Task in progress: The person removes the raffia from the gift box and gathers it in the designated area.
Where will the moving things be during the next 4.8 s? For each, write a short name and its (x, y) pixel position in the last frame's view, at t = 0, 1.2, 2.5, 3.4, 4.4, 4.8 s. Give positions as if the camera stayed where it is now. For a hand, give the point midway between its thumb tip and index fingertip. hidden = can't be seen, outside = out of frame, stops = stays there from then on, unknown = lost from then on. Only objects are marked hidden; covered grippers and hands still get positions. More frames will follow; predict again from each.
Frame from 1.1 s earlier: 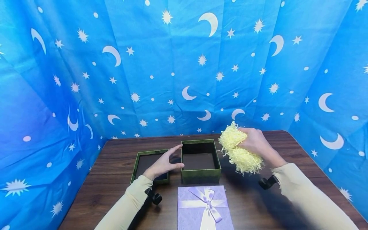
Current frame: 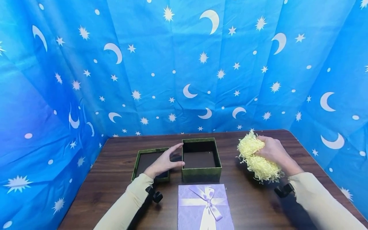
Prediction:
yellow raffia bundle: (258, 158) (262, 170) (261, 169) (265, 168) stops
left hand: (186, 153) (186, 153) (186, 153) (179, 159) (180, 180) (179, 189)
right hand: (257, 146) (258, 157) (256, 158) (253, 150) (236, 168) (232, 178)

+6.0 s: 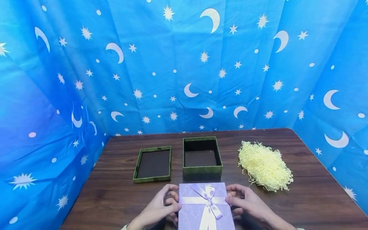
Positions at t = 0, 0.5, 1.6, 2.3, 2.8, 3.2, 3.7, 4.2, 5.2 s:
purple gift box lid with bow: (205, 208) (205, 207) (206, 206) (205, 205) (205, 200) (206, 194) (206, 187) (205, 182) (203, 174)
left hand: (183, 197) (183, 198) (183, 195) (182, 192) (181, 187) (182, 180) (183, 172) (180, 167) (179, 174)
right hand: (227, 193) (227, 195) (228, 192) (228, 190) (228, 183) (229, 175) (230, 168) (232, 165) (233, 171)

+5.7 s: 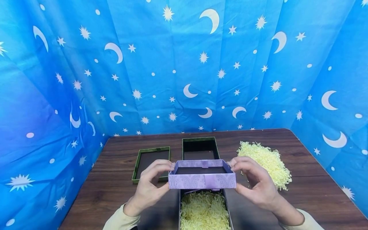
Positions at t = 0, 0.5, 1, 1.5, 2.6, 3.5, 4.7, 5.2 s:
purple gift box lid with bow: (202, 175) (202, 176) (202, 177) (201, 175) (203, 176) (205, 177) (190, 175) (181, 175)
left hand: (178, 175) (177, 178) (176, 182) (175, 182) (177, 181) (177, 172) (168, 164) (160, 167)
right hand: (234, 178) (233, 184) (237, 190) (233, 183) (229, 165) (231, 167) (218, 164) (208, 164)

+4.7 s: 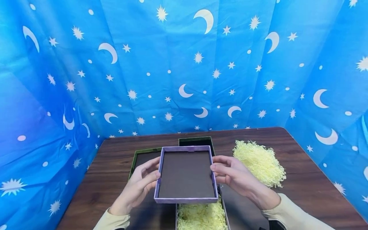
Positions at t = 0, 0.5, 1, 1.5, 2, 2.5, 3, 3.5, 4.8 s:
purple gift box lid with bow: (186, 174) (177, 175) (165, 179) (156, 184) (148, 190) (142, 196) (137, 198) (137, 200) (135, 203)
left hand: (164, 165) (156, 167) (145, 170) (137, 176) (131, 182) (125, 188) (119, 191) (120, 193) (121, 199)
right hand: (213, 163) (204, 163) (193, 166) (184, 170) (175, 176) (169, 182) (165, 185) (164, 191) (159, 188)

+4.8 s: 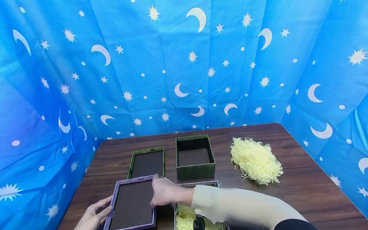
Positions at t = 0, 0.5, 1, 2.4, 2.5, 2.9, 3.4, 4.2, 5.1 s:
left hand: (119, 201) (117, 202) (119, 205) (120, 203) (121, 201) (124, 195) (138, 188) (156, 186) (177, 192)
right hand: (157, 188) (158, 193) (158, 199) (154, 190) (153, 188) (153, 183) (163, 179) (182, 180) (193, 197)

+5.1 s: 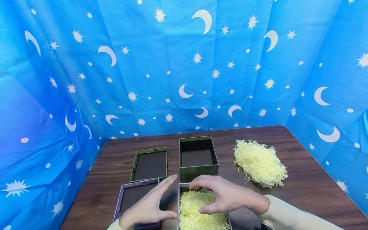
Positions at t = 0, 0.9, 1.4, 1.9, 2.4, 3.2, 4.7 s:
left hand: (180, 193) (185, 198) stops
right hand: (196, 197) (196, 213) (195, 218) (194, 222) (199, 222) (201, 227) (203, 218)

